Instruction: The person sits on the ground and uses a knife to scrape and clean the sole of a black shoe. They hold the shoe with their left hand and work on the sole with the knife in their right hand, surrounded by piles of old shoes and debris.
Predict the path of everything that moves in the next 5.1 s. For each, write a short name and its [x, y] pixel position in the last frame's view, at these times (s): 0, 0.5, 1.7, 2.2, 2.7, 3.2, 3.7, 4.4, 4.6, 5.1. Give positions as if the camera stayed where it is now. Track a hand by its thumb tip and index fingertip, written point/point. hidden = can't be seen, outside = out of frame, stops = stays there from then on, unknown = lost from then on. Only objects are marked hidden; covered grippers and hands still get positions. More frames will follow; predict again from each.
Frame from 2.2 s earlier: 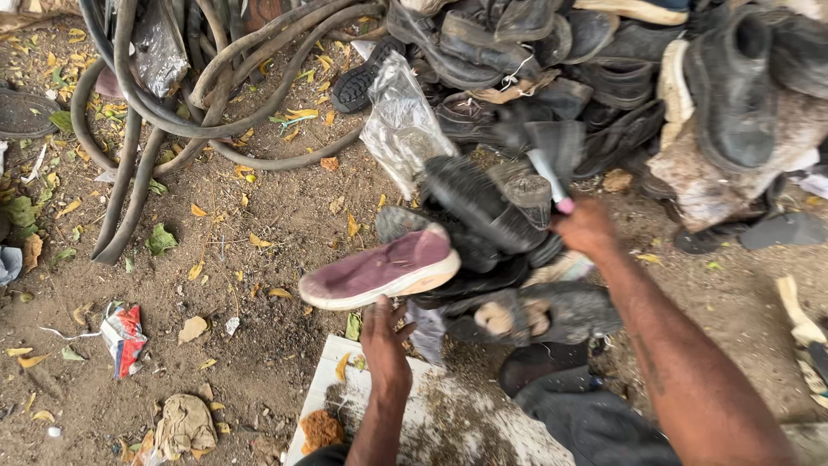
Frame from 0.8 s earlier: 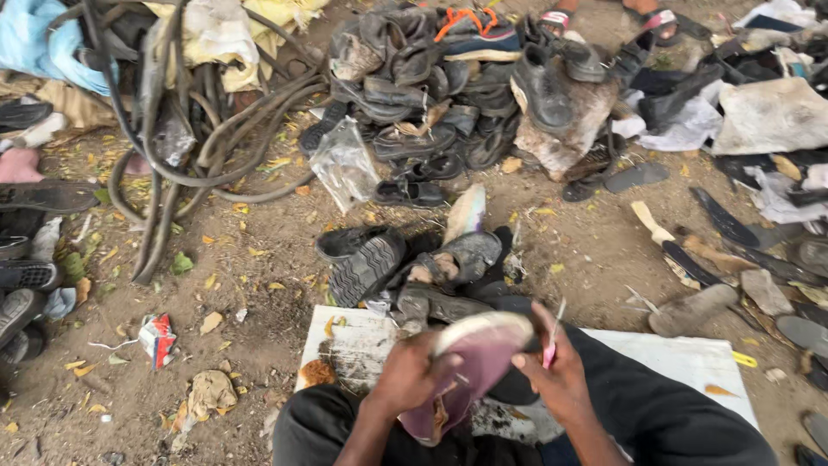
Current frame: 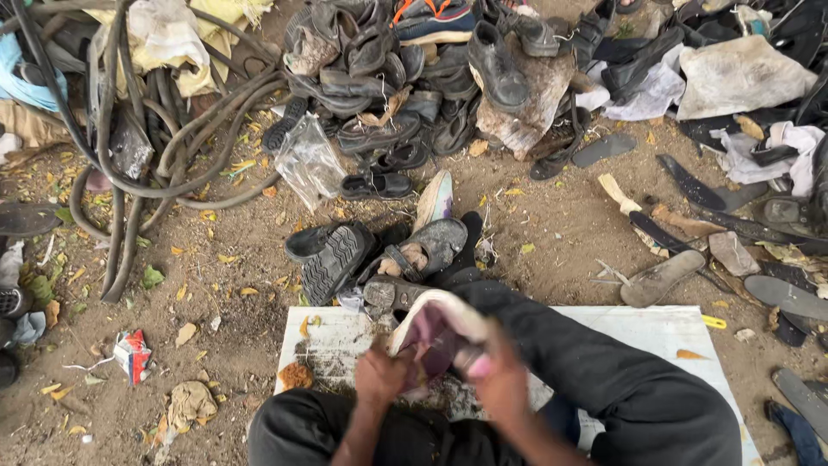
pink-handled knife: [480, 365] [773, 327] [481, 327] [418, 344] [436, 363] [427, 365] [465, 330] [500, 354] [406, 335] [396, 306]
maroon slip-on shoe with white sole: [437, 337] [707, 247] hidden hidden hidden hidden hidden hidden hidden hidden
black Mary Jane shoe with purple lining: [441, 346] [441, 346] [441, 346] [441, 346] [441, 346] [441, 346] [441, 346] [441, 346] [424, 335] [350, 186]
dusty black strap shoe: [424, 252] [424, 252] [397, 242] [383, 334] [406, 352] [393, 367] [392, 346] [364, 350] [326, 352] [327, 346]
crumpled beige sock: [402, 260] [402, 260] [381, 251] [366, 324] [385, 324] [373, 330] [356, 311] hidden hidden hidden
left hand: [418, 346]/[397, 345] [369, 320]/[371, 324] [372, 245]/[373, 246] [342, 303]/[344, 306] [352, 300]/[354, 301] [337, 308]/[342, 302] [325, 304]/[330, 299] [377, 332]/[329, 314] [324, 334]/[281, 317] [326, 321]/[289, 300]
right hand: [475, 360]/[499, 314] [620, 307]/[619, 301] [482, 349]/[483, 339] [393, 367]/[414, 350] [414, 388]/[429, 376] [412, 400]/[413, 387] [430, 346]/[442, 323] [489, 359]/[500, 348] [424, 367]/[431, 353] [377, 318]/[399, 309]

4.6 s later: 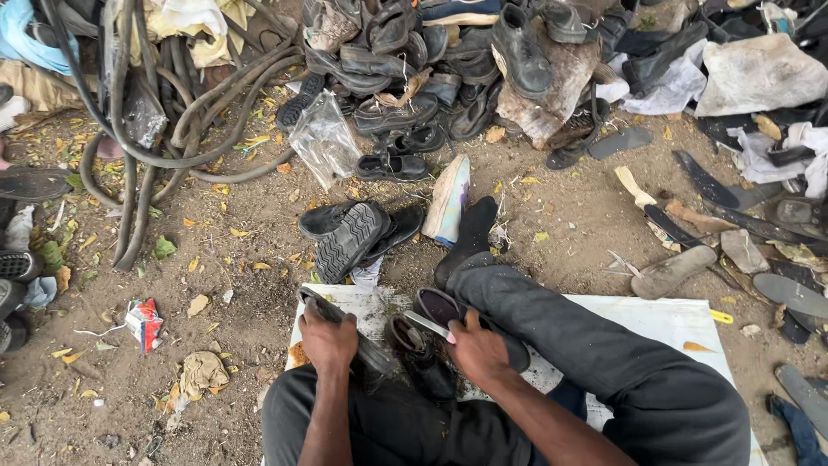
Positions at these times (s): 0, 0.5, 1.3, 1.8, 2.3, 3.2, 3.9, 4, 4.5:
pink-handled knife: [431, 325] [423, 296] [511, 313] [481, 334] [471, 339] [446, 366] [437, 395] [433, 397] [444, 381]
black Mary Jane shoe with purple lining: [463, 324] [391, 176] [421, 184] stops
dusty black strap shoe: [352, 339] [353, 333] [419, 311] [420, 328] [426, 321] [420, 322] stops
small black shoe with worn grey sole: [423, 359] [423, 359] [391, 119] [376, 159] stops
left hand: [351, 321]/[308, 303] [353, 308]/[316, 287] [443, 320]/[426, 285] [449, 343]/[422, 298] [445, 330]/[425, 317] [438, 333]/[431, 330] [439, 332]/[430, 328] [436, 332]/[430, 330] [426, 343]/[418, 342]
right hand: [448, 356]/[455, 343] [405, 307]/[427, 299] [510, 334]/[503, 328] [493, 356]/[495, 355] [480, 354]/[481, 359] [448, 362]/[441, 367] [436, 391]/[434, 396] [439, 400]/[437, 410] [451, 383]/[446, 386]

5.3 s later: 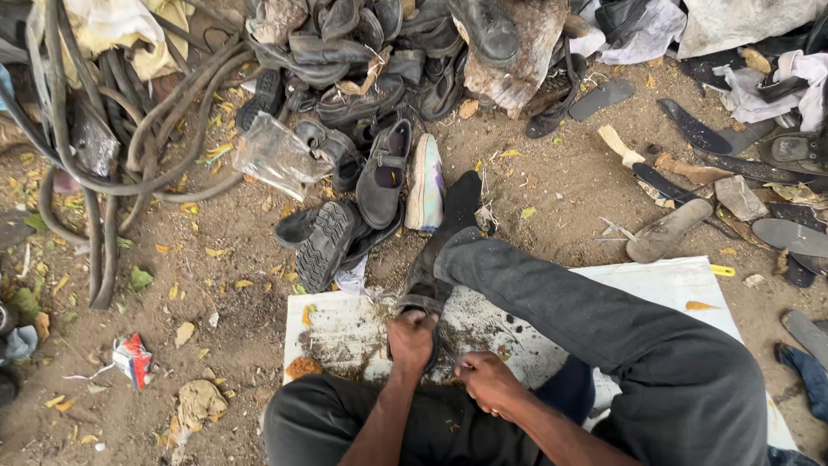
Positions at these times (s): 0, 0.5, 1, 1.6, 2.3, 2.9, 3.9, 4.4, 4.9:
pink-handled knife: [455, 366] [442, 346] [443, 360] [456, 382] [466, 363] [472, 381] [452, 403] [474, 379] [466, 326]
dusty black strap shoe: [422, 298] [421, 302] [420, 301] [428, 311] [439, 304] [446, 307] [463, 322] [390, 313] [388, 314]
left hand: [433, 320]/[424, 337] [431, 315]/[427, 331] [434, 317]/[431, 330] [446, 345]/[433, 336] [461, 319]/[452, 328] [467, 313]/[462, 330] [454, 364]/[458, 355] [439, 306]/[438, 301] [437, 299]/[436, 304]
right hand: [458, 370]/[457, 379] [452, 353]/[446, 350] [446, 374]/[451, 384] [447, 381]/[442, 388] [462, 384]/[462, 388] [467, 388]/[467, 399] [457, 415]/[460, 422] [483, 397]/[478, 403] [465, 340]/[464, 327]

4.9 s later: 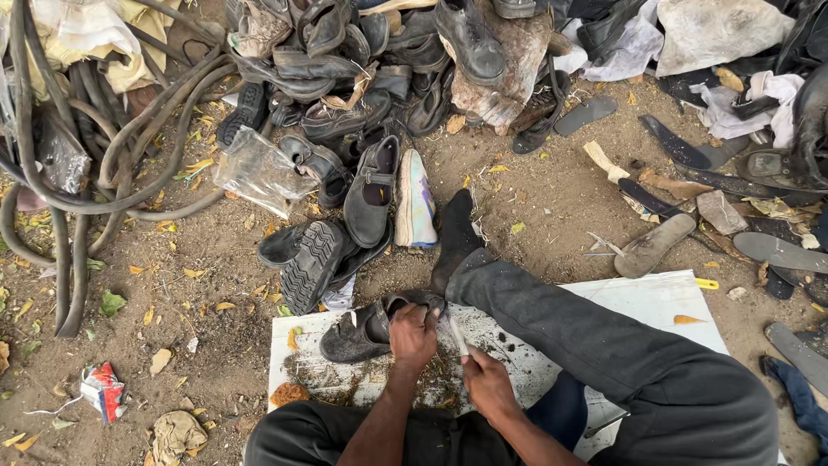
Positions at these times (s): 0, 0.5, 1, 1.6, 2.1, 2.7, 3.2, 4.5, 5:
pink-handled knife: [458, 337] [425, 350] [421, 353] [438, 341] [426, 357] [435, 383] [432, 329] [421, 405] [409, 399]
dusty black strap shoe: [379, 326] [377, 315] [382, 323] [409, 313] [410, 324] [415, 313] [402, 311] [411, 320] [398, 319]
left hand: [429, 310]/[428, 315] [419, 300]/[412, 312] [408, 295]/[409, 299] [437, 334]/[425, 321] [426, 332]/[417, 331] [423, 367]/[404, 346] [411, 353]/[401, 363] [413, 358]/[397, 369] [402, 354]/[385, 372]
right hand: [458, 351]/[455, 338] [427, 357]/[421, 350] [430, 371]/[426, 361] [440, 341]/[436, 338] [434, 379]/[432, 380] [440, 394]/[441, 395] [447, 341]/[450, 347] [423, 417]/[427, 424] [411, 435]/[413, 439]

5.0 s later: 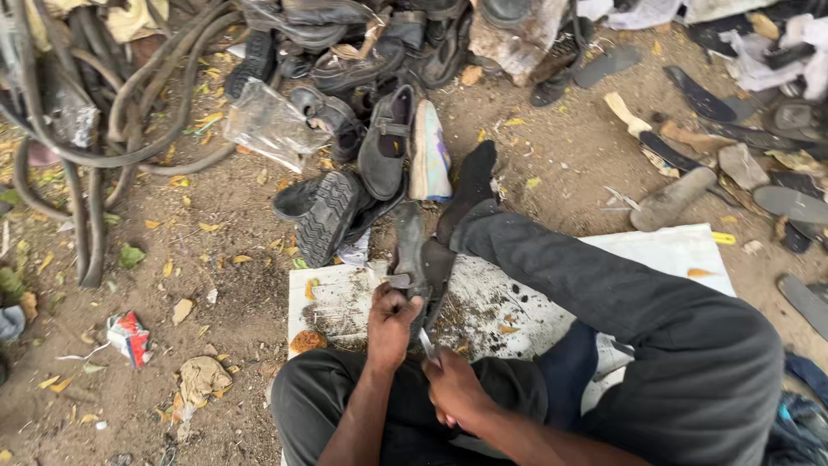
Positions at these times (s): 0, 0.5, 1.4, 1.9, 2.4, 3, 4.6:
pink-handled knife: [427, 344] [459, 347] [386, 367] [383, 305] [411, 340] [438, 322] [427, 314]
dusty black strap shoe: [417, 269] [382, 280] [302, 296] [314, 315] [327, 346] [164, 427] hidden
dark shoe sole: hidden [411, 284] [411, 284] [411, 284] [411, 284] [411, 284] [564, 126]
left hand: [420, 302]/[404, 318] [399, 300]/[393, 312] [312, 303]/[325, 315] [359, 341]/[352, 339] [369, 369]/[352, 367] [255, 414]/[236, 406] [556, 268]/[570, 245]
right hand: [429, 376]/[431, 381] [461, 385]/[461, 390] [388, 406]/[385, 408] [405, 324]/[390, 302] [417, 355]/[404, 338] [467, 355]/[456, 323] [454, 353]/[444, 320]

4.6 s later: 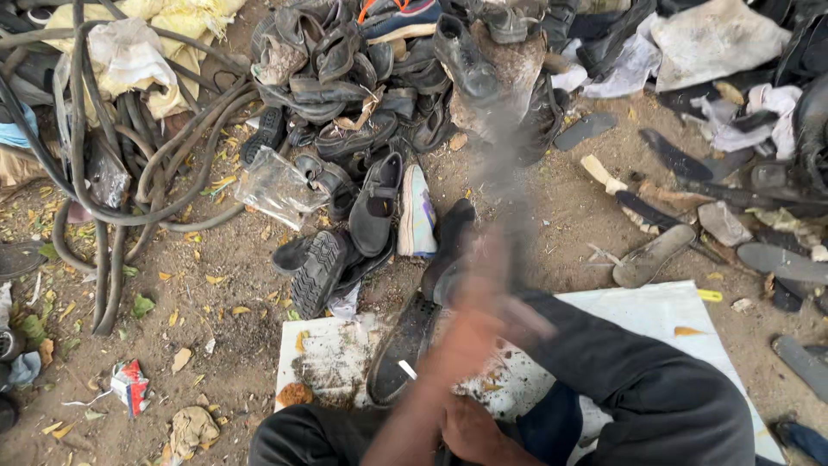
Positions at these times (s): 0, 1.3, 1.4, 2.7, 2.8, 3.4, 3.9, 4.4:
pink-handled knife: [409, 370] [426, 368] [428, 368] [448, 349] [446, 354] [421, 340] [436, 359] [423, 367]
black Mary Jane shoe with purple lining: [375, 203] [368, 191] [374, 190] [399, 338] [389, 336] [390, 329] stops
left hand: [518, 323]/[530, 300] [396, 242]/[388, 222] [393, 234]/[387, 207] [401, 349]/[389, 339] [406, 347]/[397, 340] [402, 349]/[401, 345] [403, 345]/[399, 340] [402, 340]/[399, 339]
right hand: [435, 412]/[426, 376] [438, 390]/[435, 366] [442, 387]/[438, 364] [456, 386]/[455, 359] [459, 389]/[460, 365] [439, 375]/[435, 347] [441, 380]/[438, 356] [427, 374]/[422, 382]

